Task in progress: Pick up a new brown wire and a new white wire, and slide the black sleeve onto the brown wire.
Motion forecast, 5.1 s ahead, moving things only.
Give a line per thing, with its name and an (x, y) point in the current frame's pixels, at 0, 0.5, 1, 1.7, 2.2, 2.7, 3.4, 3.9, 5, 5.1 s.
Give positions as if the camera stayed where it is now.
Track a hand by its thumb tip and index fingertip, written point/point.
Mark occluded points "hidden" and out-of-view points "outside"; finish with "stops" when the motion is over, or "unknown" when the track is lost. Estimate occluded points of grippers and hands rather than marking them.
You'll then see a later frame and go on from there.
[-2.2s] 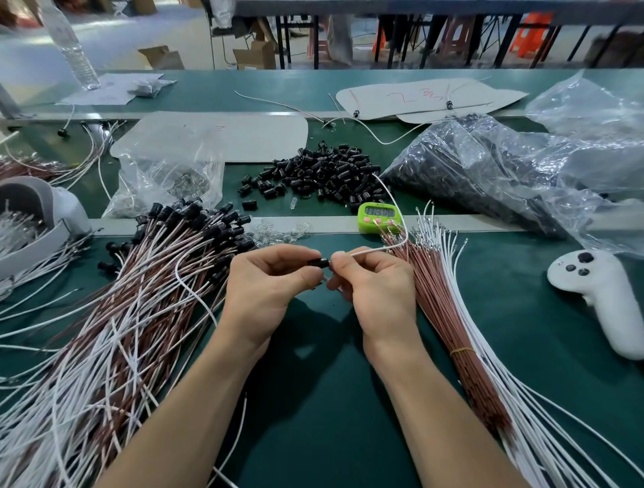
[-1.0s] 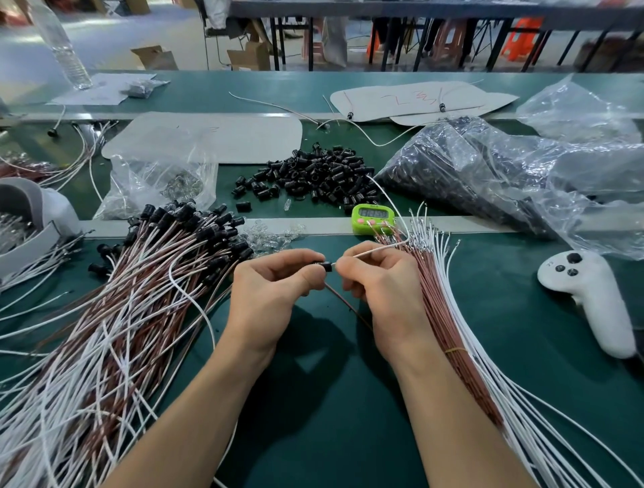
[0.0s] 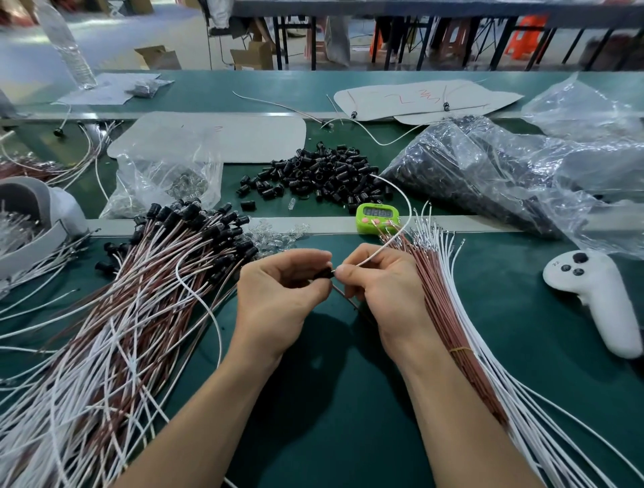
white wire: (411, 213) (400, 211) (409, 211) (420, 215) (416, 223) (410, 222) (410, 232) (403, 237) (402, 231) (402, 231)
black sleeve: (324, 273) (325, 275) (325, 272) (327, 268) (324, 271) (319, 268) (327, 270) (322, 266) (311, 262) (308, 259)
left hand: (329, 285)/(333, 257) (338, 284)/(333, 264) (339, 287)/(335, 268) (335, 279)/(332, 265) (335, 281)/(330, 263) (330, 280)/(327, 268) (339, 277)/(337, 257) (339, 277)/(332, 261) (332, 273)/(327, 263) (331, 269)/(324, 259)
right hand: (335, 273)/(343, 281) (333, 278)/(336, 279) (333, 274)/(337, 276) (338, 270)/(343, 273) (335, 262)/(332, 265) (333, 265)/(330, 274) (330, 264)/(330, 273) (339, 264)/(328, 275) (319, 275)/(325, 280) (319, 271)/(320, 277)

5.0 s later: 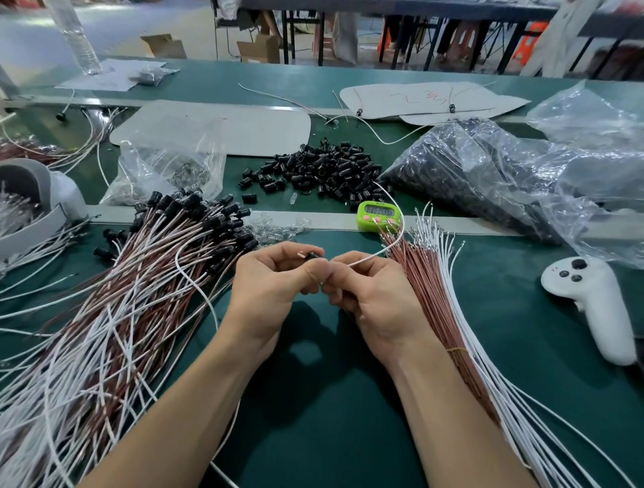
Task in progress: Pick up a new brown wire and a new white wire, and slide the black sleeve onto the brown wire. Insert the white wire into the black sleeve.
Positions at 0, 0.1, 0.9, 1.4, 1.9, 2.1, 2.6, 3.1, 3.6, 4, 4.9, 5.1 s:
white wire: (402, 229) (403, 229) (387, 238) (331, 242) (366, 364) (332, 364) (320, 343) (325, 367) (306, 372) (319, 373) (356, 377) (346, 355)
black sleeve: (311, 257) (308, 253) (352, 244) (429, 230) (363, 274) (325, 294) (304, 250) (320, 269) (319, 262) (310, 250) (323, 263) (322, 259)
left hand: (331, 269)/(327, 258) (331, 265)/(324, 254) (256, 229)/(271, 234) (197, 230)/(199, 229) (277, 233)/(322, 257) (330, 273)/(334, 274) (307, 264)/(308, 244) (331, 291)/(330, 264) (333, 289)/(329, 254) (321, 269)/(316, 241) (333, 279)/(333, 250) (331, 275)/(332, 249)
right hand: (318, 270)/(324, 275) (318, 266)/(318, 272) (358, 243)/(355, 240) (436, 229)/(442, 219) (352, 260)/(335, 252) (311, 273)/(322, 242) (308, 287)/(310, 272) (309, 290)/(319, 291) (320, 295)/(331, 300) (305, 276)/(316, 271) (314, 275)/(309, 271) (316, 271)/(310, 276)

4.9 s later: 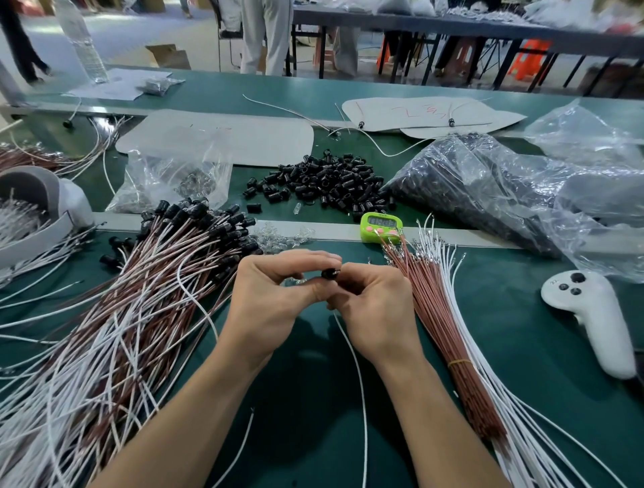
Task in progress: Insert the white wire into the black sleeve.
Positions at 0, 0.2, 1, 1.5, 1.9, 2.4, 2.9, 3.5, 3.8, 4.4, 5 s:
white wire: (361, 387) (351, 365) (315, 291) (386, 399) (387, 402) (372, 390) (373, 394) (364, 398) (365, 398) (388, 383) (358, 396)
black sleeve: (329, 274) (329, 270) (316, 257) (317, 261) (326, 269) (331, 283) (336, 286) (335, 276) stops
brown wire: hidden hidden hidden hidden (417, 221) (422, 202) (428, 216) (396, 246) (398, 247) (421, 251) (387, 246)
left hand: (339, 290)/(340, 262) (336, 286)/(338, 260) (322, 270)/(321, 250) (321, 271)/(322, 256) (331, 282)/(332, 266) (335, 295)/(339, 281) (338, 295)/(342, 275) (335, 289)/(335, 275) (330, 291)/(342, 277) (310, 297)/(321, 273) (335, 284)/(340, 278)
right hand: (319, 285)/(314, 282) (321, 282)/(316, 287) (319, 287)/(320, 283) (390, 313)/(426, 316) (399, 247)/(395, 262) (370, 239)/(368, 253) (366, 251)/(365, 265) (343, 277)/(338, 267) (345, 280)/(346, 273) (393, 250)/(393, 252) (338, 276)/(339, 273)

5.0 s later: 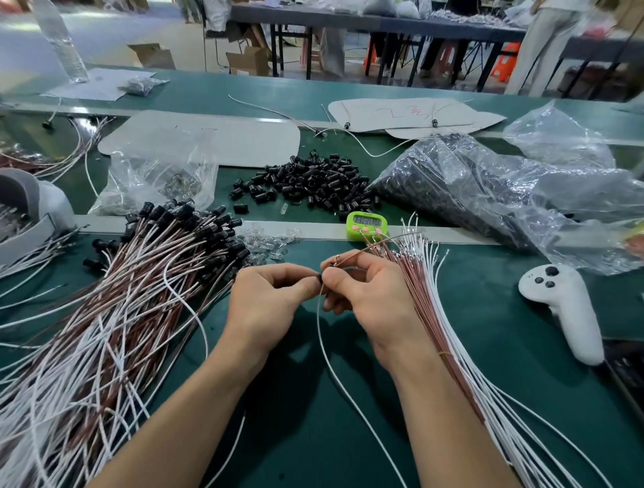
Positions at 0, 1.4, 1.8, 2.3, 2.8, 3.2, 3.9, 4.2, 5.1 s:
white wire: (344, 390) (345, 374) (343, 385) (333, 391) (339, 394) (331, 396) (337, 394) (337, 394) (318, 387)
black sleeve: (321, 278) hidden (326, 278) (310, 292) (314, 291) (312, 284) (311, 284) (310, 282) (277, 285)
brown wire: (370, 244) (359, 256) (324, 340) (313, 367) (315, 369) (311, 371) (309, 370) (309, 370) (291, 370)
left hand: (320, 283)/(325, 276) (301, 286)/(294, 291) (301, 262)/(308, 245) (304, 270)/(310, 267) (306, 271)/(308, 263) (306, 274)/(310, 266) (305, 273)/(307, 268) (303, 272)/(305, 273) (277, 261)/(278, 251)
right hand: (323, 274)/(324, 271) (365, 249)/(368, 254) (319, 293)/(324, 285) (309, 309)/(299, 292) (311, 305)/(301, 287) (307, 298)/(299, 283) (313, 300)/(312, 303) (313, 297)/(312, 303) (295, 279)/(281, 273)

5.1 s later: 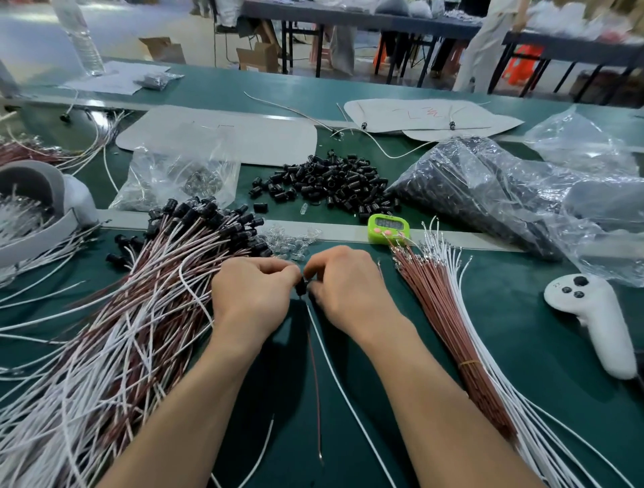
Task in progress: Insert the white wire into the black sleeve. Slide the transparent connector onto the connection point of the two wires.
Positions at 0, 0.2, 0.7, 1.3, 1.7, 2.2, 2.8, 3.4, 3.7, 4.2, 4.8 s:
white wire: (343, 392) (341, 394) (348, 404) (336, 406) (324, 406) (317, 408) (319, 410) (322, 413) (328, 414) (330, 415) (322, 408)
black sleeve: (301, 287) (301, 287) (333, 302) (330, 301) (329, 301) (332, 305) (336, 306) (341, 313) (344, 313) (343, 315) (325, 301)
brown wire: (315, 374) (310, 375) (311, 387) (299, 388) (291, 389) (291, 394) (292, 391) (300, 388) (304, 391) (302, 397) (297, 386)
transparent connector: hidden hidden (345, 267) (341, 274) (339, 280) (341, 286) (346, 285) (347, 290) (345, 285) (347, 286) (330, 266)
left hand: (301, 262)/(303, 253) (304, 259)/(308, 254) (334, 285)/(343, 282) (332, 283)/(341, 277) (332, 282)/(339, 280) (335, 287)/(340, 286) (337, 286)/(349, 290) (343, 291)/(352, 293) (344, 291)/(360, 284) (347, 292)/(360, 286) (331, 275)/(335, 272)
right hand: (317, 281)/(302, 274) (324, 266)/(320, 269) (349, 263)/(352, 270) (343, 267)/(345, 272) (341, 275)/(341, 270) (346, 280)/(345, 287) (351, 278)/(344, 286) (346, 282)/(346, 286) (347, 281)/(347, 286) (347, 281)/(349, 287) (331, 287)/(336, 285)

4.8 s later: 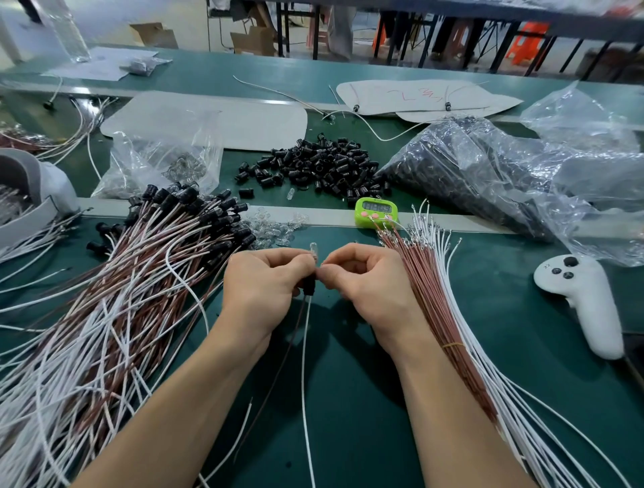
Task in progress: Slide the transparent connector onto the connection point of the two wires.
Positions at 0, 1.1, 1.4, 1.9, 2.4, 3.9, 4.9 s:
white wire: (304, 390) (327, 381) (317, 380) (323, 383) (311, 396) (301, 398) (283, 413)
black sleeve: (308, 285) (298, 258) (308, 258) (312, 265) (311, 265) (318, 295) (312, 318)
brown wire: (280, 369) (309, 346) (287, 343) (298, 362) (275, 350) (281, 367) (263, 395)
transparent connector: (313, 250) (285, 236) (293, 234) (309, 234) (300, 238) (327, 260) (326, 284)
left hand: (315, 259)/(317, 256) (284, 240)/(288, 239) (293, 239)/(297, 240) (305, 244)/(310, 243) (302, 247)/(309, 250) (322, 268)/(332, 270) (321, 297)/(329, 301)
right hand: (314, 271)/(319, 269) (310, 290)/(312, 277) (309, 289)/(315, 274) (314, 302)/(325, 278) (306, 291)/(317, 273) (316, 293)/(318, 279) (316, 308)/(326, 293)

